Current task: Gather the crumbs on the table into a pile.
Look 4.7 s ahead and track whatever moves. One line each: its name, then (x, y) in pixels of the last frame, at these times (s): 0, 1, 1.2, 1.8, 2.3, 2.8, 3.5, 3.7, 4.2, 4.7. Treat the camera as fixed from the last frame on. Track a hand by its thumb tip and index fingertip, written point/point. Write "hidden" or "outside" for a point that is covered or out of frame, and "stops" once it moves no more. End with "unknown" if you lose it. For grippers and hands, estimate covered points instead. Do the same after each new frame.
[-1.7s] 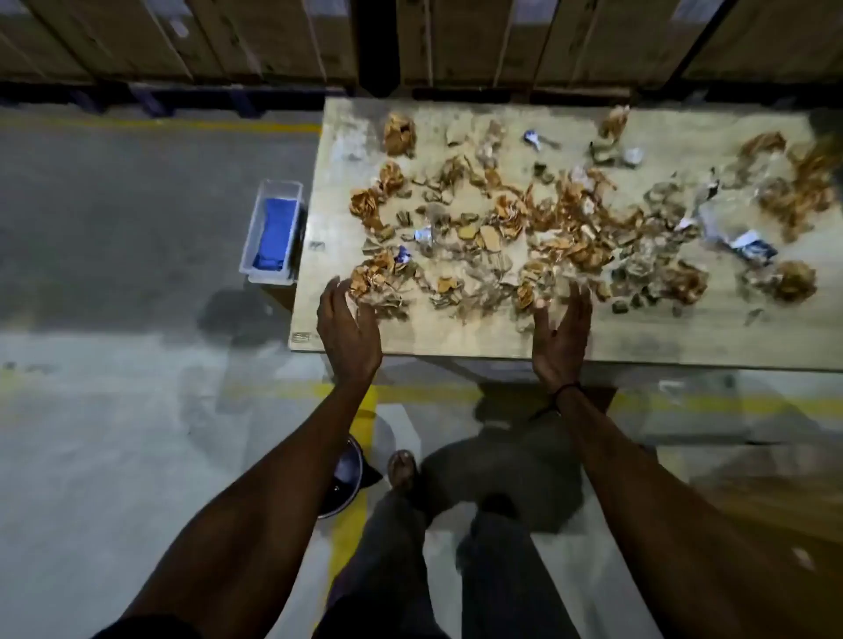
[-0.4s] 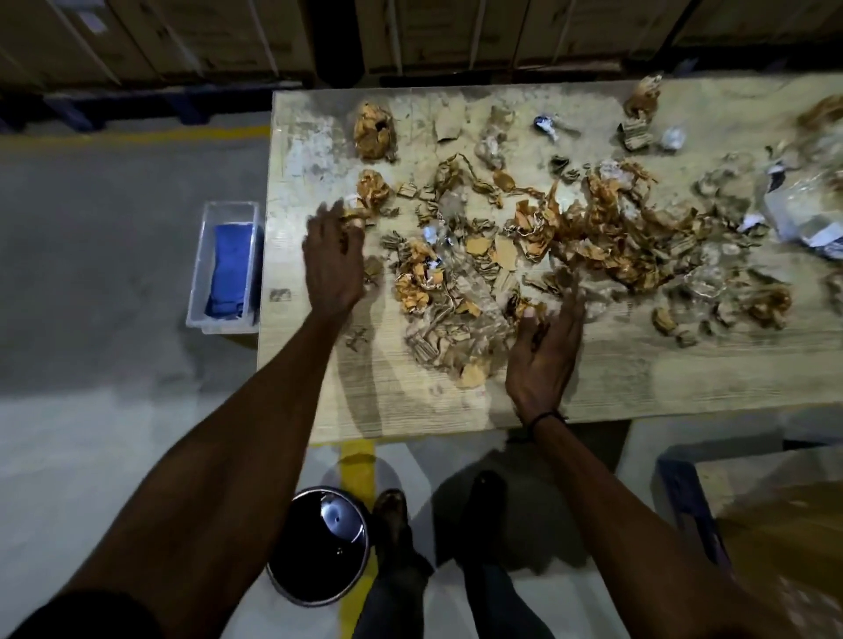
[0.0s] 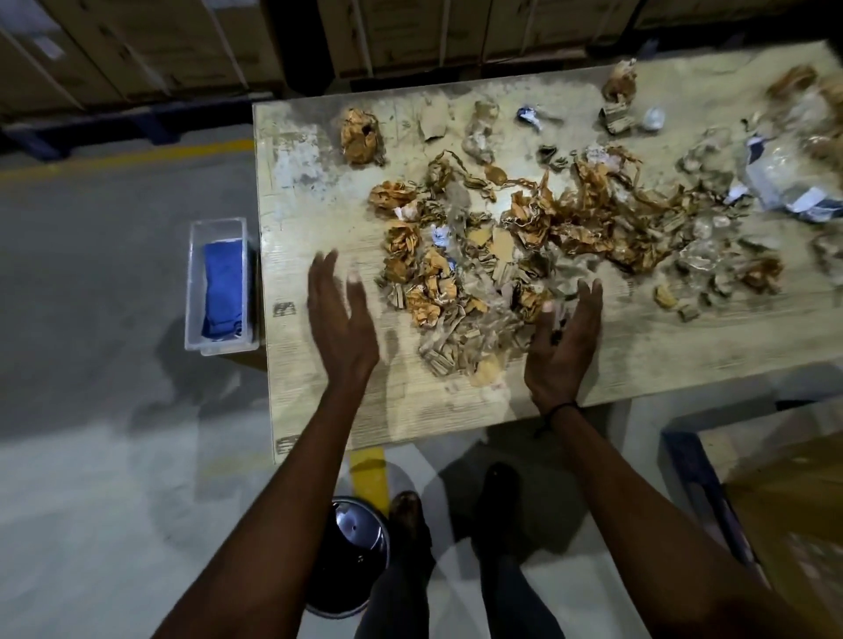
crumpled paper and plastic scraps: (507, 257) (513, 250) (519, 253) (518, 243) (513, 247) (523, 248) (547, 228) (556, 229) (584, 216) (584, 219)
left hand: (347, 277)/(332, 255) (413, 194)/(406, 186) (430, 208)/(427, 191) (437, 132)/(434, 134) (376, 204)/(367, 186) (426, 232)/(399, 207) (501, 274)/(451, 261) (495, 325)/(445, 310) (550, 260)/(503, 245) (466, 211)/(426, 201)
right hand: (553, 300)/(581, 281) (537, 299)/(575, 282) (537, 298)/(574, 279) (534, 296)/(573, 278) (535, 299)/(573, 280) (544, 301)/(579, 283) (600, 306)/(611, 278) (642, 300)/(654, 273) (634, 282)/(657, 265) (613, 271)/(647, 260)

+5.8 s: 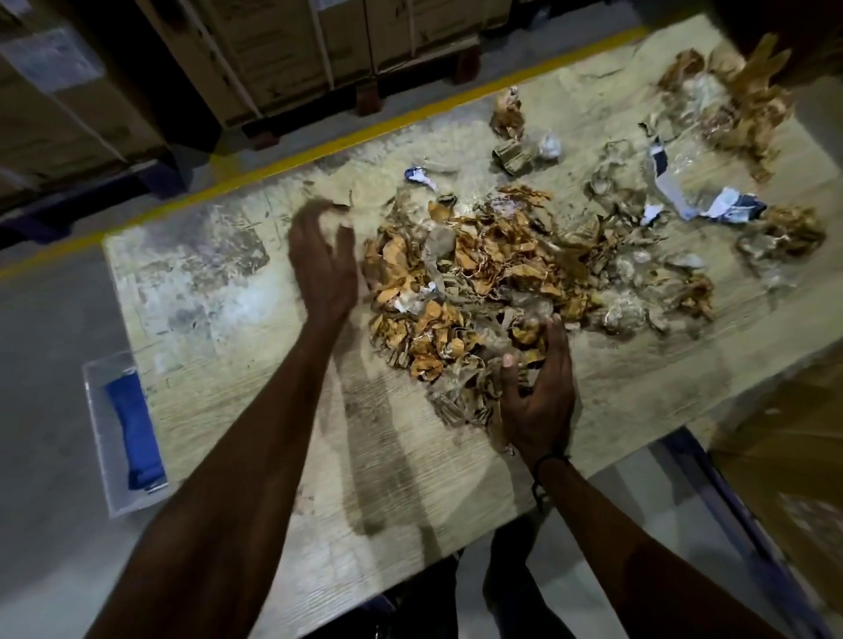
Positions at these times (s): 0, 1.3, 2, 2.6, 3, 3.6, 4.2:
crumpled paper and plastic scraps: (474, 290) (505, 286) (519, 281) (531, 284) (534, 276) (545, 259) (526, 257)
left hand: (343, 221)/(333, 206) (423, 257)/(399, 233) (488, 314)/(434, 300) (490, 378)/(426, 374) (506, 352)/(446, 343) (510, 308)/(452, 304) (449, 254)/(417, 235)
right hand: (511, 350)/(552, 321) (514, 351)/(559, 321) (582, 362)/(597, 322) (596, 373)/(606, 334) (698, 304)/(711, 278) (663, 295)/(678, 270) (635, 270)/(643, 245)

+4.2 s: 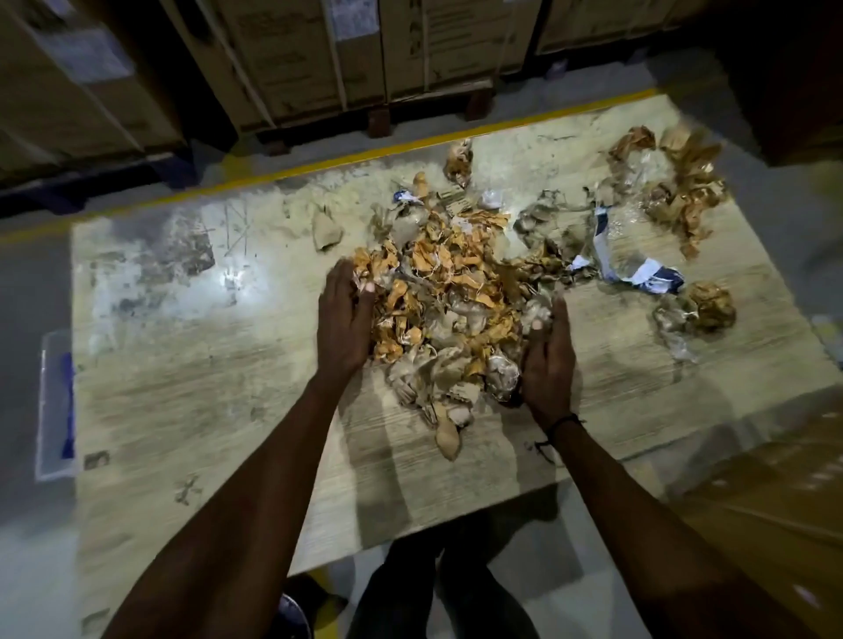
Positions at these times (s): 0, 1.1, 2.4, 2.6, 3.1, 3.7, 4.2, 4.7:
crumpled paper and plastic scraps: (441, 296) (444, 300) (467, 283) (463, 279) (482, 280) (482, 265) (475, 262) (509, 271)
left hand: (367, 283)/(349, 261) (434, 208)/(444, 196) (606, 216)/(596, 195) (638, 249)/(628, 217) (601, 232)/(587, 209) (627, 189)/(603, 176) (652, 151)/(633, 138) (601, 188)/(598, 179)
right hand: (538, 324)/(556, 301) (538, 249)/(541, 227) (744, 279)/(742, 262) (698, 282)/(698, 270) (685, 240)/(692, 213) (695, 214)/(689, 196) (669, 163)/(664, 150) (638, 198)/(626, 184)

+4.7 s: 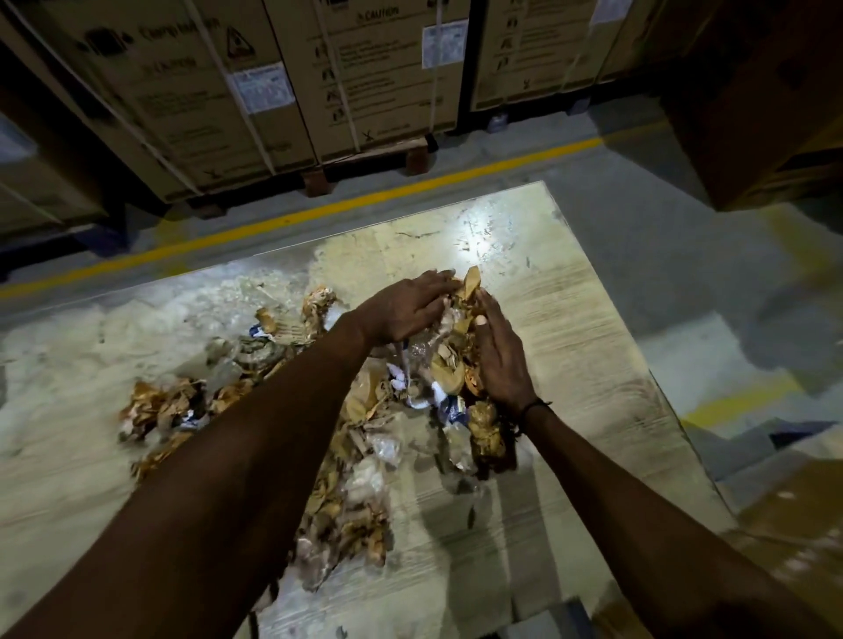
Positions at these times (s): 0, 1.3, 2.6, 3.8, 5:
crumpled paper and plastic scraps: (342, 402) (280, 441) (253, 444) (280, 455) (263, 449)
left hand: (444, 303)/(455, 284) (157, 377)/(159, 350) (218, 475)/(190, 435) (232, 566)/(197, 536) (198, 563)/(159, 536)
right hand: (478, 318)/(479, 294) (348, 345)/(369, 316) (292, 452)/(328, 404) (422, 489)/(441, 453) (361, 556)/(418, 506)

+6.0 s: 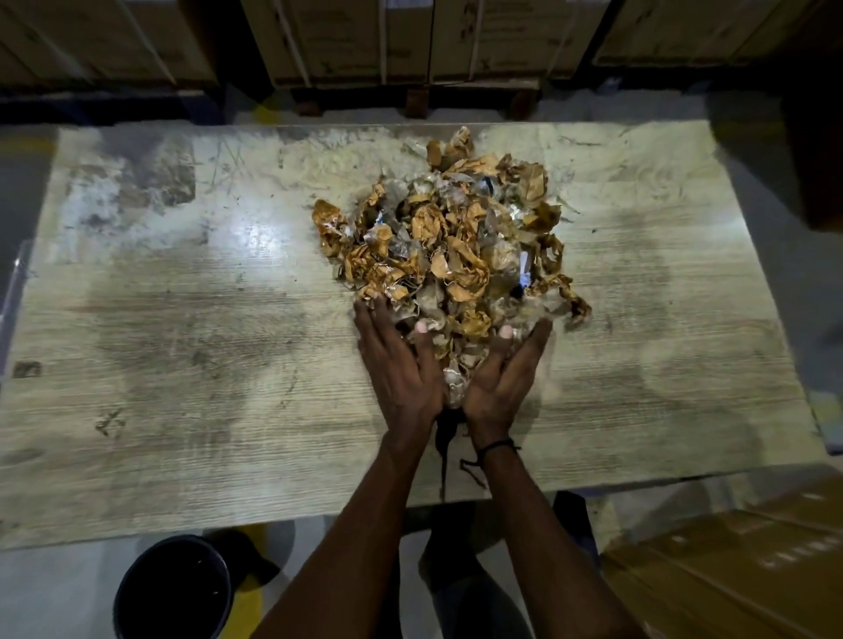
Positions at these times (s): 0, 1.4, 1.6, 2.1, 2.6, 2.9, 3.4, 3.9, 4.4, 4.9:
crumpled paper and plastic scraps: (450, 253) (444, 267) (444, 270) (445, 274) (440, 278) (445, 278) (445, 278) (453, 274) (471, 301) (458, 363)
left hand: (415, 321)/(375, 296) (371, 142)/(358, 129) (418, 121)/(412, 101) (436, 160)/(445, 151) (404, 171)/(411, 151) (351, 208)/(345, 189) (379, 276)/(344, 245) (441, 296)/(412, 256) (388, 362)/(381, 327) (365, 430)/(369, 395)
right hand: (509, 329)/(544, 319) (563, 185)/(575, 180) (532, 147)/(530, 152) (501, 189)/(505, 178) (510, 199)/(503, 187) (527, 219)/(518, 212) (536, 268)/(544, 250) (476, 290)/(496, 250) (566, 343)/(575, 299) (587, 448)/(583, 386)

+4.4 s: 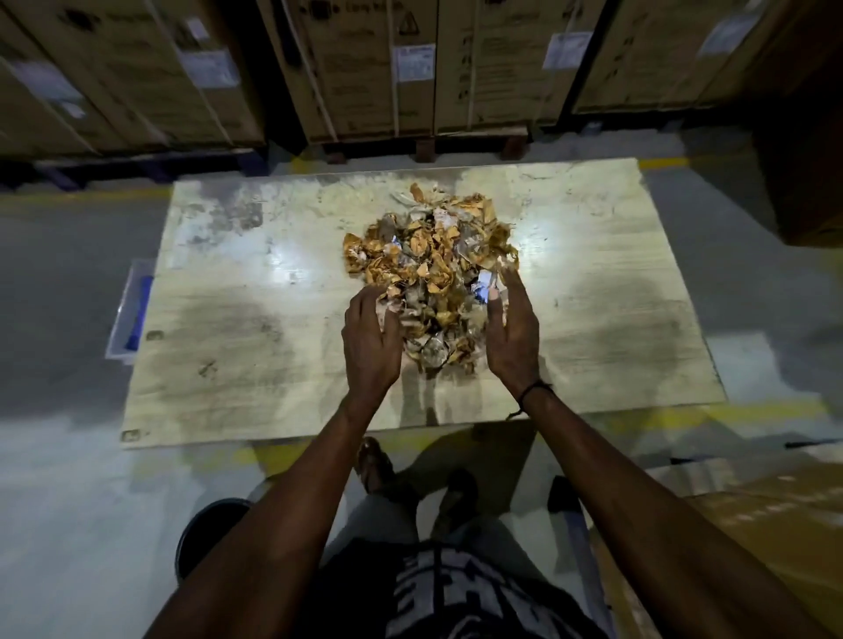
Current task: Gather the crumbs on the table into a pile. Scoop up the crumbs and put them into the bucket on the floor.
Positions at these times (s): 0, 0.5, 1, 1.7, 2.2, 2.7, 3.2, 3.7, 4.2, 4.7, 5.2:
crumpled paper and plastic scraps: (437, 270) (414, 307) (403, 287) (426, 263) (428, 260) (426, 253) (430, 205) stops
handful of paper scraps: hidden hidden hidden hidden hidden (444, 333) (443, 295) (436, 270) (399, 224) (411, 161) (420, 132)
left hand: (389, 308)/(385, 291) (374, 334)/(377, 317) (376, 342)/(379, 331) (426, 350)/(422, 331) (430, 335)/(413, 311) (433, 318)/(431, 315) (431, 269)/(442, 278) (427, 249)/(411, 244) (378, 204)/(398, 200) (402, 155)/(400, 170) (409, 138)/(419, 131)
right hand: (495, 294)/(505, 272) (494, 338)/(501, 315) (479, 344)/(491, 323) (466, 340)/(466, 324) (469, 327)/(471, 312) (459, 320)/(461, 309) (461, 273)/(455, 271) (450, 247)/(432, 251) (414, 194)/(405, 203) (406, 153)/(413, 163) (439, 99)/(423, 108)

